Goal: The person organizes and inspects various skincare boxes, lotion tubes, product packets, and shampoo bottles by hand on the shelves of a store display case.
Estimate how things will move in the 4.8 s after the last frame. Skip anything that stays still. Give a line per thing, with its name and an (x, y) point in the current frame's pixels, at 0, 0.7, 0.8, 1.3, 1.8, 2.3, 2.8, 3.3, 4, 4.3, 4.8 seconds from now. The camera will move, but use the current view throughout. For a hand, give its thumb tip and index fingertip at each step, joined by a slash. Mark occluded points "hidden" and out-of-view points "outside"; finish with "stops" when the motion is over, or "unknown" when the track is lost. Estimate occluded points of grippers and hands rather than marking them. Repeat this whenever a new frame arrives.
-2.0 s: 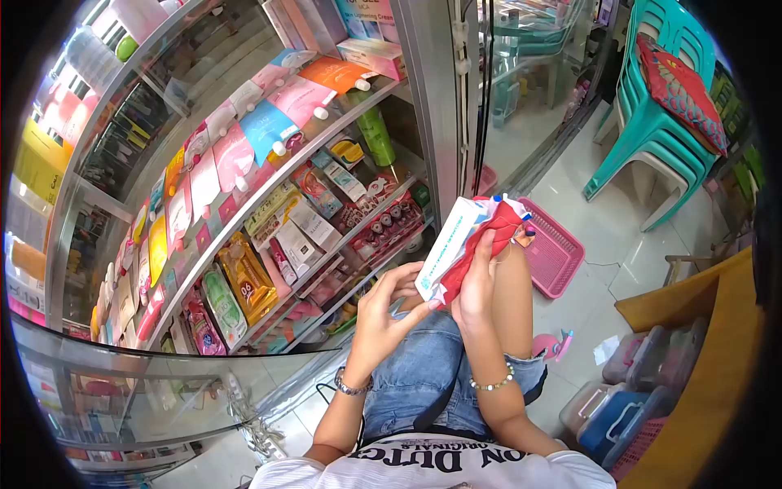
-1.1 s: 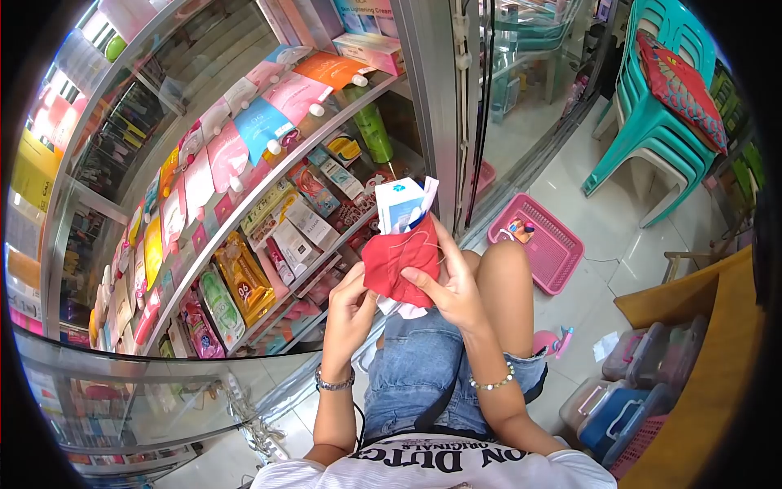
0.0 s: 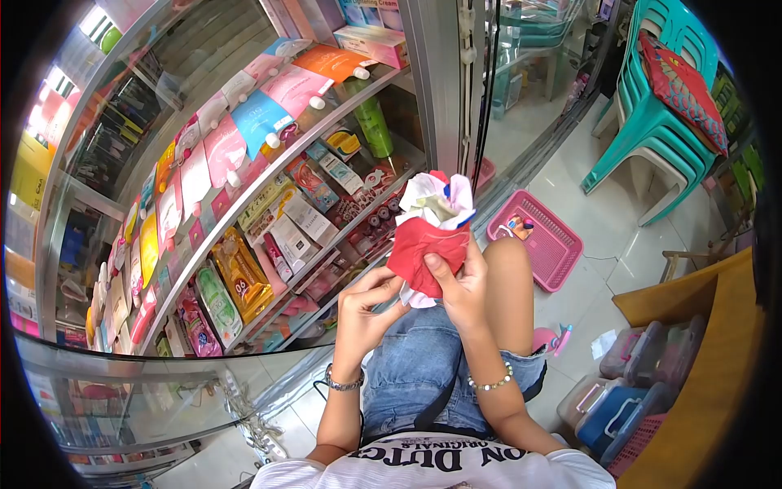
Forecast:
white and blue skincare box: hidden (430, 283) (423, 276) (382, 232) (380, 239) (408, 225) (427, 315) (420, 302) (406, 303) (404, 280) (397, 286)
red and white cleaning cloth: (430, 244) (462, 248) (455, 253) (400, 280) (399, 286) (409, 264) (441, 252) (454, 240) (460, 247) (473, 232) (487, 223)
left hand: (405, 301)/(402, 279) (417, 314)/(418, 287) (415, 310)/(412, 281) (384, 300)/(381, 279) (377, 287)/(368, 252) (395, 303)/(393, 273) (417, 327)/(419, 312) (402, 303)/(414, 288) (393, 300)/(400, 278) (376, 288)/(381, 268) (358, 289)/(375, 273)
right hand: (420, 257)/(433, 221) (452, 251)/(452, 224) (452, 252)/(451, 221) (402, 291)/(415, 221) (393, 299)/(417, 229) (395, 278)/(420, 227) (431, 257)/(444, 226) (449, 244)/(450, 221) (467, 248)/(471, 218) (495, 224)/(476, 205) (525, 219)/(504, 200)

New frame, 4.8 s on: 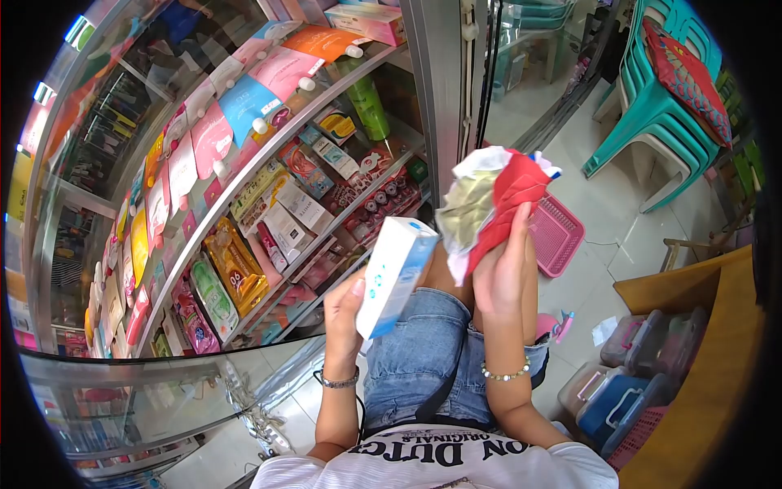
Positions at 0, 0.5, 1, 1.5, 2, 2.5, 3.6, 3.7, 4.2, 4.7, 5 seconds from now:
white and blue skincare box: (396, 276) (426, 307) (388, 220) (357, 243) (402, 274) (408, 298) hidden hidden (444, 276) (438, 311) (373, 266)
red and white cleaning cloth: (491, 209) (463, 244) (397, 265) (410, 274) (489, 227) (444, 231) (399, 257) (408, 254) (485, 234) (498, 251) (515, 242)
left hand: (355, 281)/(373, 262) (405, 284)/(421, 278) (400, 288)/(384, 254) (363, 265)/(339, 237) (415, 294)/(369, 248) (432, 310)/(378, 288) (390, 275)/(365, 240) (407, 282)/(377, 241) (437, 305)/(431, 254) (447, 330)/(431, 290) (381, 261)/(355, 236)
right hand: (532, 206)/(509, 185) (451, 237)/(476, 211) (390, 274)/(422, 209) (403, 279)/(416, 252) (495, 216)/(472, 205) (444, 229)/(437, 220) (393, 264)/(396, 219) (407, 251)/(413, 214) (487, 217)/(472, 202) (518, 224)/(485, 222) (553, 209)/(524, 214)

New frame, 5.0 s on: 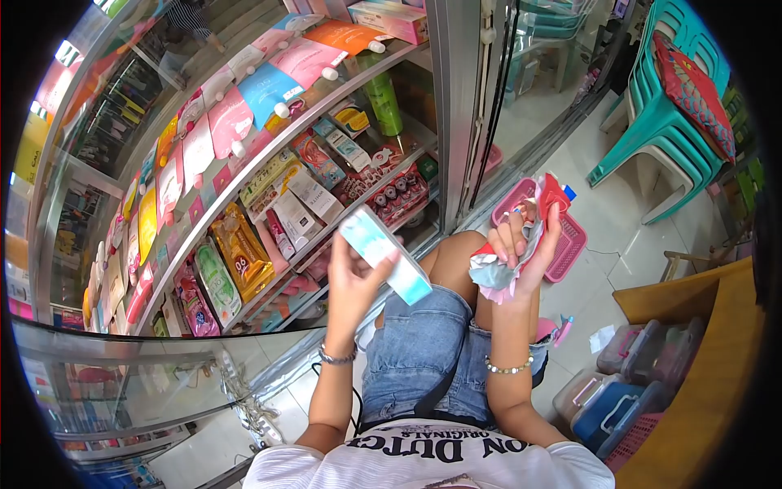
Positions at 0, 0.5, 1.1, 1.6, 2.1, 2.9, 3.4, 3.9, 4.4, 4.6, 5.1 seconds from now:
white and blue skincare box: (384, 254) (370, 210) (395, 228) (387, 227) (393, 219) (353, 173) (351, 163) (351, 168) (340, 171) (339, 171) (334, 173)
red and white cleaning cloth: (522, 237) (523, 230) (484, 236) (440, 273) (462, 266) (501, 235) (505, 233) (507, 231) stops
left hand: (392, 249)/(366, 224) (340, 197)/(330, 188) (377, 211)/(363, 192) (348, 197)/(356, 198) (371, 213)/(357, 173) (332, 159)/(318, 135) (351, 160)/(342, 132) (353, 164)/(345, 128) (347, 155)/(320, 137) (346, 154)/(313, 140) (343, 152)/(311, 138)
right hand: (559, 207)/(532, 210) (557, 201)/(532, 213) (499, 198)/(485, 192) (435, 272)/(428, 242) (464, 255)/(446, 239) (510, 213)/(499, 205) (514, 214)/(509, 197) (516, 213)/(511, 197) stops

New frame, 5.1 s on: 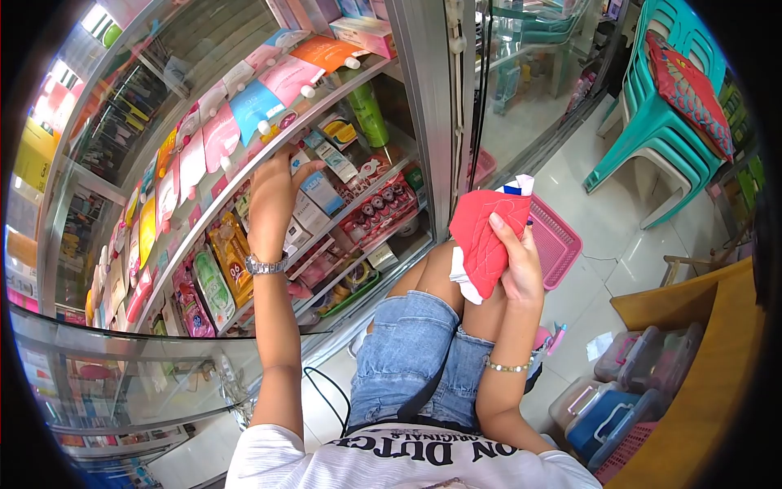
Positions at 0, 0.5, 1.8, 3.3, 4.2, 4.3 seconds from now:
red and white cleaning cloth: (487, 237) hidden (484, 235) (444, 239) (485, 241) (481, 241)
white skincare box with black lettering: (309, 215) (309, 215) (307, 214) (327, 245) (375, 276) (376, 271)
left hand: (323, 165)/(294, 152) (327, 162)/(297, 153) (318, 233)/(299, 196) (342, 274)/(338, 234) (388, 319)/(369, 269) (389, 315)/(368, 265)

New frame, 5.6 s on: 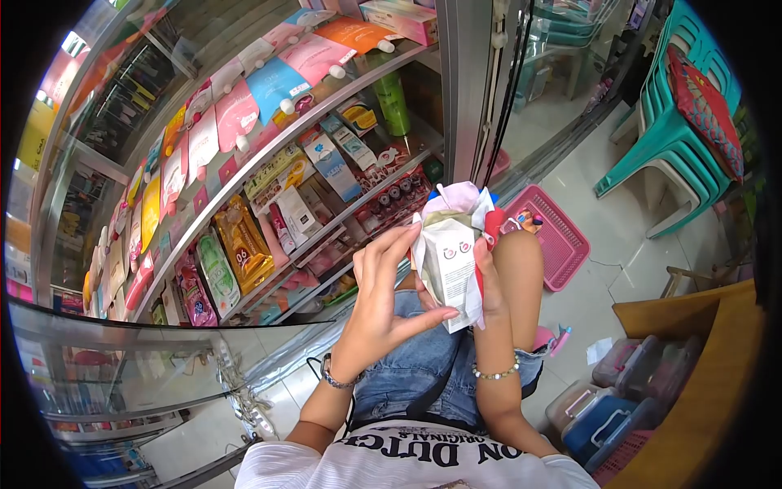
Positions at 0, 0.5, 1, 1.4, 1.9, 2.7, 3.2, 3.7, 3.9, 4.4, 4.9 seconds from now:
red and white cleaning cloth: (464, 226) (449, 238) (481, 254) (383, 261) (412, 289) (447, 257) (452, 255) (445, 253) stops
white skincare box with black lettering: (453, 274) (437, 259) (432, 307) (368, 244) (378, 299) (433, 267) (438, 261) (434, 259) stops
left hand: (451, 315)/(412, 228) (433, 282)/(395, 225) (440, 320)/(425, 273) (408, 295)/(376, 238) (373, 278)/(352, 225) (222, 328)/(203, 305) (317, 241)/(278, 210) (312, 235)/(277, 210) (312, 236)/(276, 213) (327, 237)/(278, 210) (320, 267)/(292, 239)
right hand: (487, 233)/(427, 224) (451, 231)/(442, 206) (462, 230)/(474, 238) (357, 287)/(402, 213) (384, 302)/(382, 244) (442, 254)/(432, 209) (450, 245)/(440, 205) (446, 243)/(437, 205) stops

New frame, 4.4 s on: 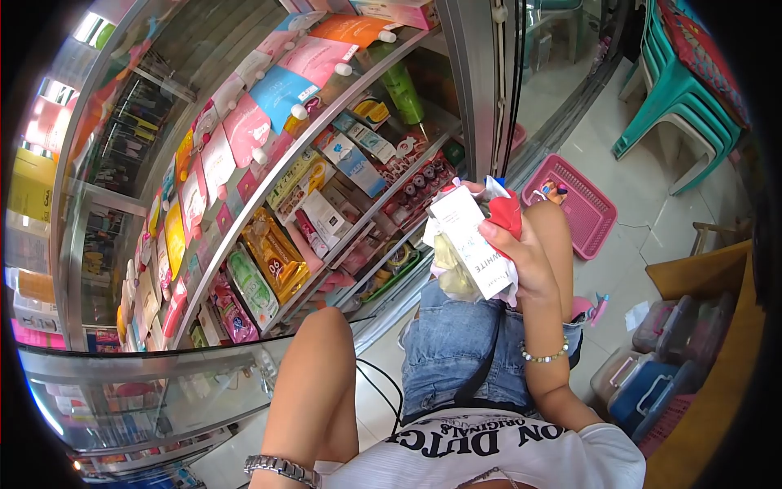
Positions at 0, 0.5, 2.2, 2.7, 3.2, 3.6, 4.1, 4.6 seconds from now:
red and white cleaning cloth: (483, 235) (483, 232) hidden hidden (484, 232) (491, 228) (496, 232) (467, 252)
white skincare box with black lettering: (473, 242) (471, 241) hidden hidden (475, 237) (475, 236) (482, 246) (433, 254)
left hand: (359, 236)/(304, 216) (356, 267)/(324, 243) unknown

